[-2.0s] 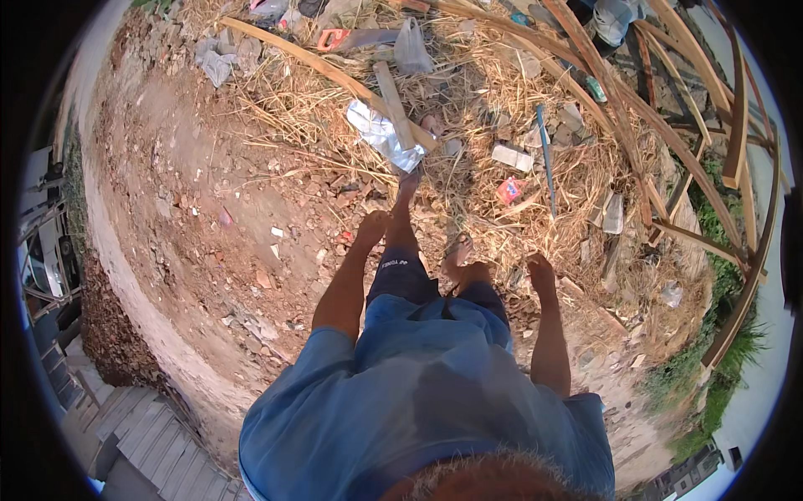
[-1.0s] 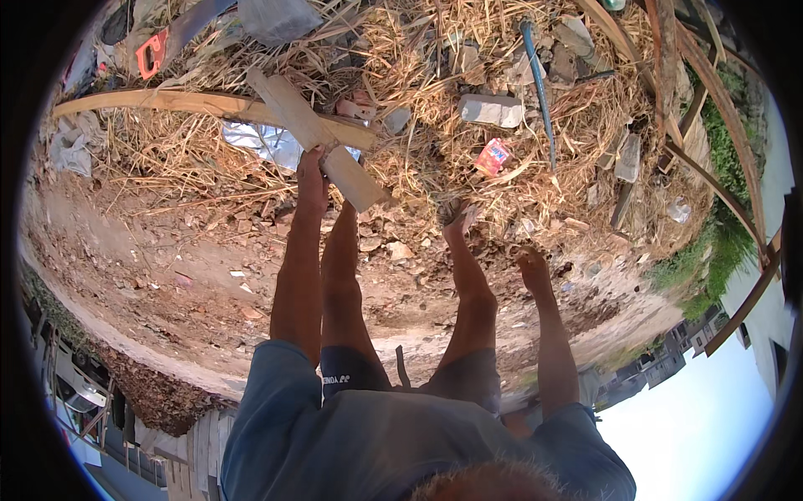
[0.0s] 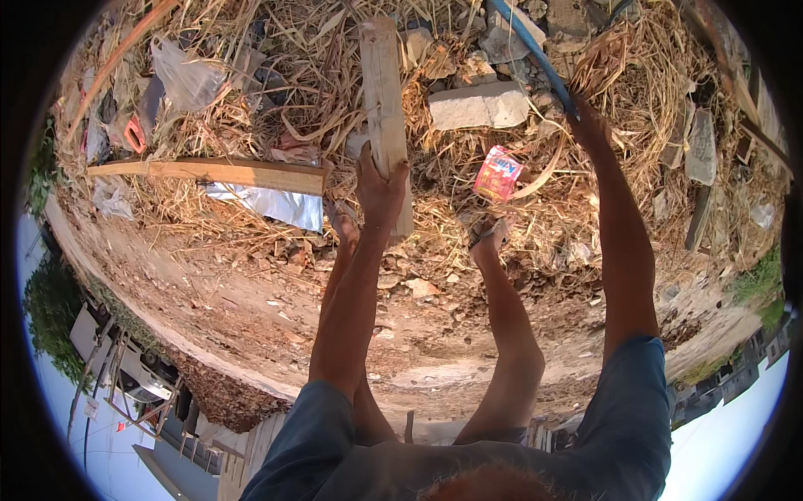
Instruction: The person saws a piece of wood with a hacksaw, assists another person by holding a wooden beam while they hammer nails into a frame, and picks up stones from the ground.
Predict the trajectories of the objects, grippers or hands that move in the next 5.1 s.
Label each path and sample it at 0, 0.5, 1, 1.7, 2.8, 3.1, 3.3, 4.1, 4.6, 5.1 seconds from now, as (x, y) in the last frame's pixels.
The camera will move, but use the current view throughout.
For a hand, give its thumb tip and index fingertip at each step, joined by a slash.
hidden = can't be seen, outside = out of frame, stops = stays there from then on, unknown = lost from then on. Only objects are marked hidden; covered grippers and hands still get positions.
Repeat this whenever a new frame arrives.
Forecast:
short wooden plank: (385, 123) (388, 107) (382, 89) (382, 89) (382, 89) (382, 89) (382, 89) (382, 89) (360, 112) (356, 131)
blue crowbar: (556, 81) (583, 195) (566, 321) (543, 327) (355, 294) (334, 232) (311, 236) (364, 299) (415, 319) (463, 306)
gray concrete block: (479, 106) (479, 106) (479, 103) (455, 152) (421, 151) (421, 150) (431, 144) (422, 153) (410, 172) (410, 172)
left hand: (404, 163)/(370, 143) (397, 148)/(371, 137) (461, 117)/(444, 90) (442, 187)/(422, 159) (399, 165)/(394, 133) (394, 162)/(389, 136) (403, 159)/(397, 132) (394, 157)/(382, 131) (307, 54)/(273, 52) (325, 86)/(315, 69)
right hand: (568, 105)/(572, 92) (579, 216)/(575, 222) (557, 343)/(551, 351) (540, 362)/(539, 360) (399, 325)/(446, 274) (351, 234)/(421, 198) (326, 235)/(392, 197) (401, 328)/(423, 325) (426, 344)/(449, 325) (467, 327)/(481, 333)

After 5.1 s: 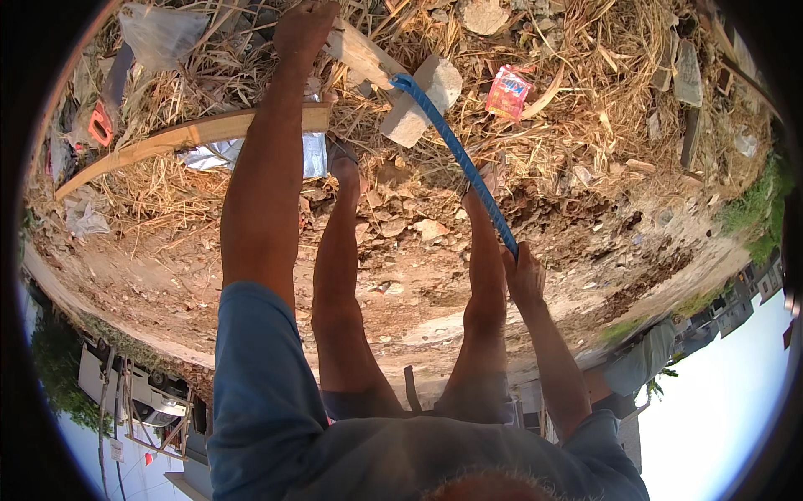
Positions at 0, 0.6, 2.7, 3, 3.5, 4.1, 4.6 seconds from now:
short wooden plank: (366, 56) (358, 59) (350, 43) (379, 53) stops
blue crowbar: (501, 225) (503, 220) (492, 198) (492, 208) (502, 187) (523, 159) (538, 104)
gray concrete block: (422, 100) (422, 100) (422, 100) (422, 100) (432, 91) (371, 66) (365, 51)
left hand: (340, 4)/outside (330, 12)/(315, 15) (350, 45)/(389, 48) (311, 46)/(323, 42) (423, 120)/(405, 115) (354, 85)/(346, 81) (354, 72)/(336, 64)
right hand: (503, 251)/(516, 257) (506, 242)/(520, 248) (511, 239)/(516, 242) (511, 257)/(518, 263) (504, 245)/(517, 256) (556, 235)/(577, 248) (593, 175)/(636, 193)

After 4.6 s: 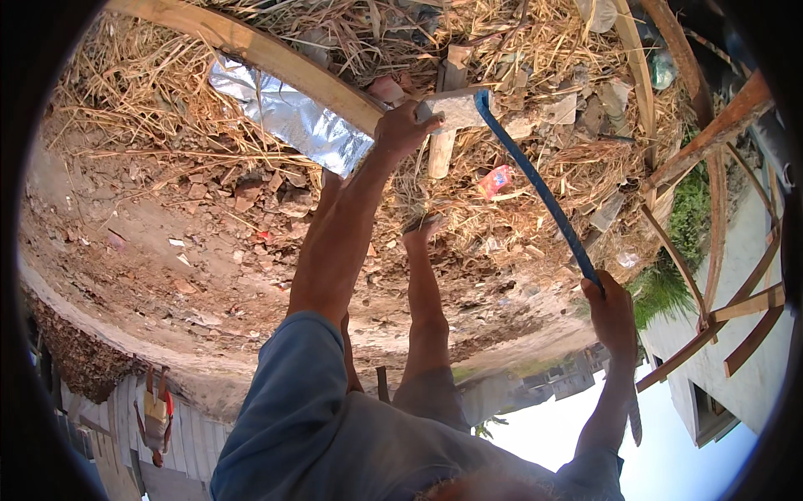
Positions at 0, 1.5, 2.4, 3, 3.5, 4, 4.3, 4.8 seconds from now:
blue crowbar: (575, 243) (596, 225) (498, 245) (481, 224) (479, 215) (466, 203) (453, 192) (464, 218)
gray concrete block: (454, 110) (463, 107) (462, 107) (466, 103) (480, 111) (471, 104) (465, 97) (508, 156)
left hand: (443, 122)/(420, 97) (450, 114)/(428, 99) (440, 107)/(418, 92) (425, 96)/(406, 87) (439, 94)/(414, 80) (433, 94)/(410, 77) (419, 91)/(403, 73) (471, 75)/(467, 85)
right hand: (589, 280)/(595, 288) (607, 253)/(611, 269) (494, 278)/(498, 280) (479, 248)/(483, 255) (476, 237)/(480, 239) (466, 224)/(469, 228) (452, 211)/(456, 214) (468, 246)/(472, 250)

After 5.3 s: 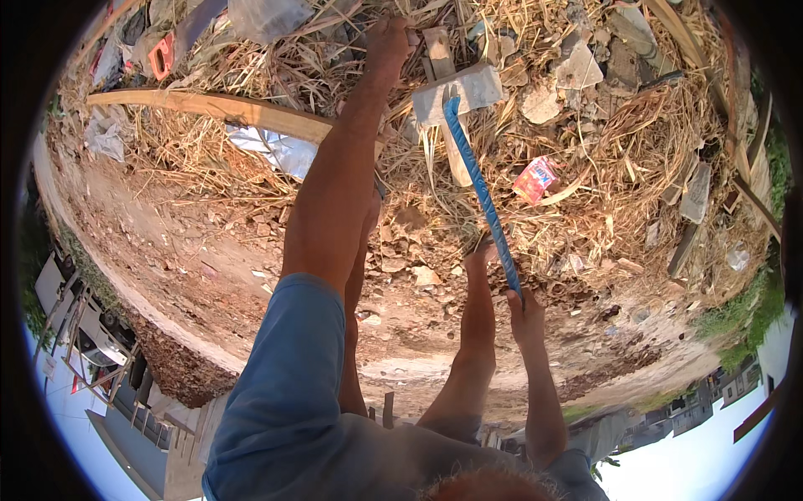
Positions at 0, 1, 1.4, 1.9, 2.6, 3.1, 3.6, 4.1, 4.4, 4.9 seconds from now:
short wooden plank: (450, 115) (451, 111) (451, 123) (457, 123) (459, 168) (419, 117) (439, 125) (443, 132) (418, 122) (441, 118)
blue crowbar: (502, 248) (566, 257) (538, 256) (524, 267) (506, 327) (488, 259) (504, 280) (493, 290) (478, 300) (518, 320)
left hand: (405, 20)/(415, 25) (436, 60)/(434, 42) (436, 60)/(435, 42) (439, 87)/(430, 71) (454, 190)/(439, 159) (416, 62)/(390, 45) (442, 78)/(426, 54) (441, 85)/(428, 61) (406, 69)/(391, 48) (480, 131)/(482, 151)
right hand: (513, 291)/(516, 300) (578, 297)/(588, 292) (543, 296)/(552, 289) (523, 315)/(534, 311) (505, 379)/(512, 375) (494, 299)/(503, 289) (511, 332)/(518, 323) (502, 342)/(508, 329) (498, 365)/(503, 353) (515, 381)/(523, 372)

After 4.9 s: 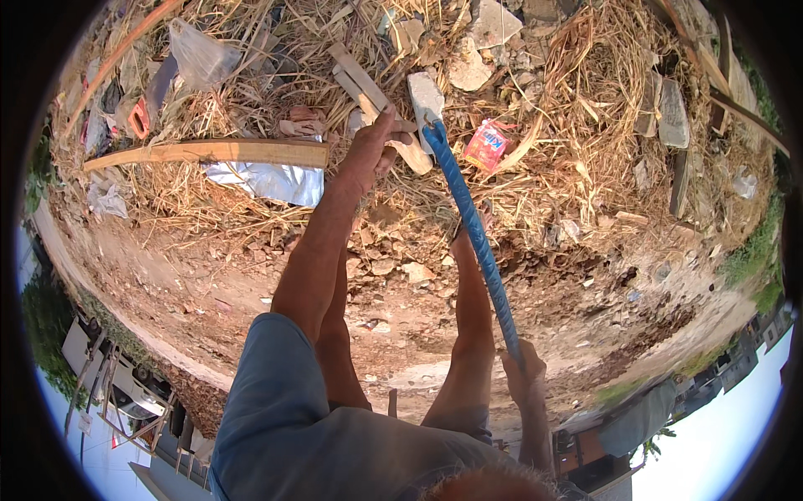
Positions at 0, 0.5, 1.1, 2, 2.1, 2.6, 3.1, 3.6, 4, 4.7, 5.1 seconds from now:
blue crowbar: (496, 291) (482, 307) (520, 294) (519, 285) (523, 281) (541, 297) (534, 299) (516, 231) (536, 95) (513, 66) (513, 66)
bunch of nails: (399, 135) (413, 132) (196, 48) hidden hidden hidden hidden hidden hidden hidden hidden
left hand: (388, 107)/(402, 127) (406, 115)/(422, 124) unknown
right hand: (506, 358)/(513, 347) (500, 377)/(508, 368) (526, 367)/(531, 364) (532, 378)/(529, 378) (535, 377)/(532, 376) (545, 377)/(541, 377) (546, 377)/(545, 373) (544, 329)/(547, 326) (602, 183)/(604, 174) (541, 321)/(540, 319) (769, 332)/(768, 287)

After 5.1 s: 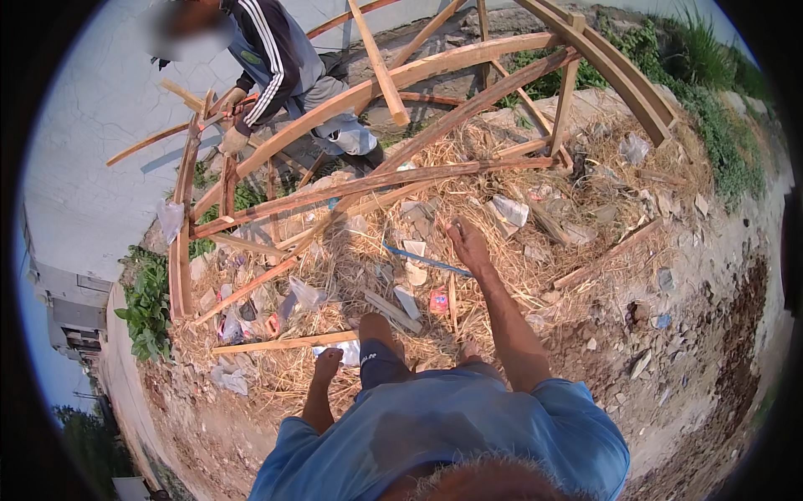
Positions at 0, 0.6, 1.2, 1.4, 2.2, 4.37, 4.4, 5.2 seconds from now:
left hand: (338, 354)/(337, 353) (314, 346)/(317, 345) (237, 201)/(229, 207) (239, 221)/(231, 229) (402, 418)/(405, 419) (319, 409)/(324, 407) (321, 407)/(326, 406) (330, 406)/(333, 402)
right hand: (446, 232)/(453, 226) (400, 109)/(412, 93) (417, 104)/(427, 85) (417, 104)/(428, 85) (430, 229)/(431, 224) (445, 417)/(450, 413) stops

